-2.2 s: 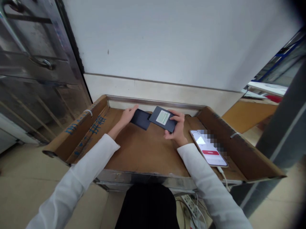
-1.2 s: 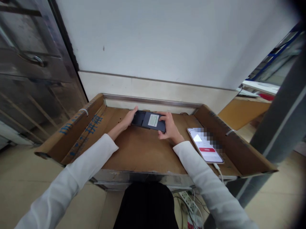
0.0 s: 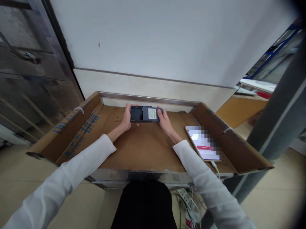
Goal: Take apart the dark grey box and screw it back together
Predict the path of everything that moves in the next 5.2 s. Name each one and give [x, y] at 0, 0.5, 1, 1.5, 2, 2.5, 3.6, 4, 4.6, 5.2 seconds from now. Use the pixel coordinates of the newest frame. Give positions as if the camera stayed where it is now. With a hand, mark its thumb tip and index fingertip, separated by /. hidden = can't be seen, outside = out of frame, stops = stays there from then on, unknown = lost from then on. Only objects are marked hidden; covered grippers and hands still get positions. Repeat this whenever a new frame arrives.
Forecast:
dark grey box cover with white label: [153, 114] [148, 117] [149, 119] [147, 124] [148, 121] [152, 120] [147, 117] stops
dark grey box base: [137, 114] [137, 117] [147, 120] [145, 125] [146, 123] [143, 124] [145, 119] stops
left hand: [129, 102]/[140, 105] [134, 104]/[142, 108] [142, 111]/[148, 112] [146, 117]/[150, 121] [147, 117]/[151, 119] [147, 117]/[151, 119] [147, 112]/[151, 114] [147, 111]/[152, 115] [147, 111]/[152, 114] [143, 108]/[148, 117]
right hand: [159, 110]/[156, 107] [155, 111]/[153, 108] [149, 120]/[153, 104] [148, 122]/[149, 112] [152, 120]/[153, 111] [156, 118]/[157, 110] [152, 115]/[152, 105] [151, 116]/[150, 105] [153, 114]/[150, 107] [152, 116]/[150, 111]

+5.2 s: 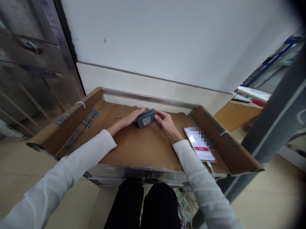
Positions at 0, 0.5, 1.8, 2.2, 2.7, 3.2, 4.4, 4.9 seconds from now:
purple and red screwdriver: [159, 123] [159, 123] [160, 115] [159, 116] [162, 107] [142, 102] stops
left hand: [145, 107]/[148, 117] [144, 121]/[144, 114] [119, 114]/[119, 115] [123, 113]/[121, 114] [125, 108]/[124, 113] [129, 113]/[124, 117] [130, 112]/[128, 116] [128, 110]/[129, 114]
right hand: [153, 116]/[151, 110] [157, 117]/[156, 115] [158, 116]/[159, 113] [157, 116]/[155, 108] [163, 107]/[164, 104] [154, 97]/[152, 99] [148, 100]/[148, 98] [150, 102]/[150, 99]

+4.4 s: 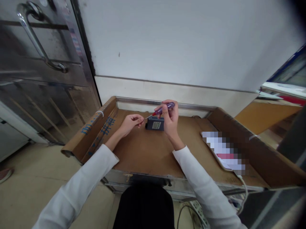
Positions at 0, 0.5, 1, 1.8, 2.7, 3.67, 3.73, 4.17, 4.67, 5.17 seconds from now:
purple and red screwdriver: [159, 111] [163, 111] [167, 113] [166, 112] [178, 108] stops
tiny black screw: [143, 120] [144, 118] [146, 118] [147, 119] [164, 117] [168, 119] stops
left hand: [146, 118]/[143, 122] [144, 117]/[144, 120] [145, 121]/[145, 120] [146, 121]/[146, 121] [148, 121]/[146, 112] [152, 127]/[151, 121] stops
right hand: [164, 106]/[164, 104] [168, 108]/[167, 106] [175, 110]/[174, 106] [173, 109]/[172, 107] [182, 103]/[186, 98] [179, 101]/[177, 93] [180, 101]/[177, 93] [175, 100]/[179, 94] [185, 100]/[177, 93] [173, 97]/[176, 101]

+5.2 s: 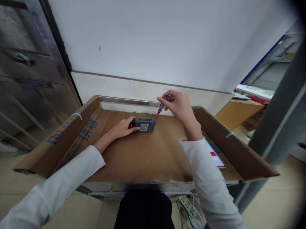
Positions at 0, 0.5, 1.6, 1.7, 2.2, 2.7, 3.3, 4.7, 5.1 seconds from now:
purple and red screwdriver: [162, 107] [159, 106] [160, 108] [157, 108] [160, 107] [157, 108] [161, 109] [151, 107] [154, 106]
left hand: [139, 128]/[136, 124] [140, 128]/[136, 124] [140, 128]/[136, 124] [140, 128]/[136, 124] [140, 128]/[136, 124] [140, 128]/[136, 124] [140, 128]/[134, 125] [121, 125]/[120, 125] [121, 125]/[120, 126]
right hand: [158, 98]/[162, 101] [155, 89]/[159, 103] [156, 106]/[162, 109] [153, 106]/[160, 109] [153, 98]/[158, 101] [153, 104]/[159, 107] [159, 110]/[161, 111] [150, 109]/[150, 107] [152, 109]/[152, 107]

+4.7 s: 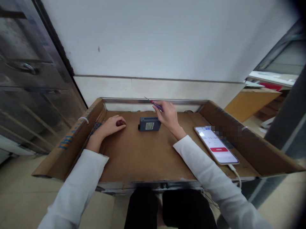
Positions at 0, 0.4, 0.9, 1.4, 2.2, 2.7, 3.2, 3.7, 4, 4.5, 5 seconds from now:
purple and red screwdriver: [156, 105] [159, 104] [156, 108] [158, 105] [156, 108] [158, 105] [156, 107] [150, 110] [150, 112] [149, 114] [148, 118]
tiny black screw: hidden hidden hidden hidden hidden hidden [129, 122] [130, 119] [131, 121] [133, 122] [135, 128]
left hand: [126, 125]/[125, 125] [127, 125]/[126, 126] [131, 121]/[130, 121] [124, 119]/[122, 122] [122, 123]/[120, 123] [124, 127]/[122, 126] [130, 123]/[128, 124] [131, 119]/[128, 125] [132, 120]/[127, 126] [134, 122]/[131, 127] [136, 130]/[134, 131]
right hand: [154, 107]/[154, 105] [157, 107]/[157, 105] [155, 110]/[154, 107] [157, 110]/[156, 108] [157, 110]/[156, 109] [159, 109]/[158, 106] [156, 109]/[157, 106] [156, 104]/[157, 108] [155, 106]/[156, 109] [153, 107]/[155, 110] [147, 114]/[150, 116]

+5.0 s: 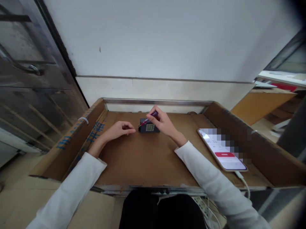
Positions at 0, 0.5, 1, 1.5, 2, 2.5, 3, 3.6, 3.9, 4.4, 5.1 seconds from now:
purple and red screwdriver: [148, 120] [148, 119] [149, 119] [149, 116] [159, 107] [153, 105] [146, 106] [144, 106] [147, 105] stops
tiny black screw: [135, 130] [135, 129] [133, 127] [134, 123] [143, 118] stops
left hand: [136, 131]/[134, 133] [135, 131]/[132, 132] [135, 128]/[132, 127] [135, 125]/[133, 124] [132, 117]/[135, 120] [149, 127]/[146, 121] [149, 129]/[145, 124] [149, 129]/[145, 124] [149, 128]/[143, 126] stops
right hand: [146, 116]/[150, 117] [147, 115]/[151, 116] [150, 113]/[154, 114] [151, 112]/[153, 113] [161, 101]/[164, 105] [148, 99]/[154, 102] [139, 101]/[145, 102] [134, 100]/[149, 105] [142, 91]/[150, 101] [141, 94]/[153, 101] [141, 97]/[151, 102]

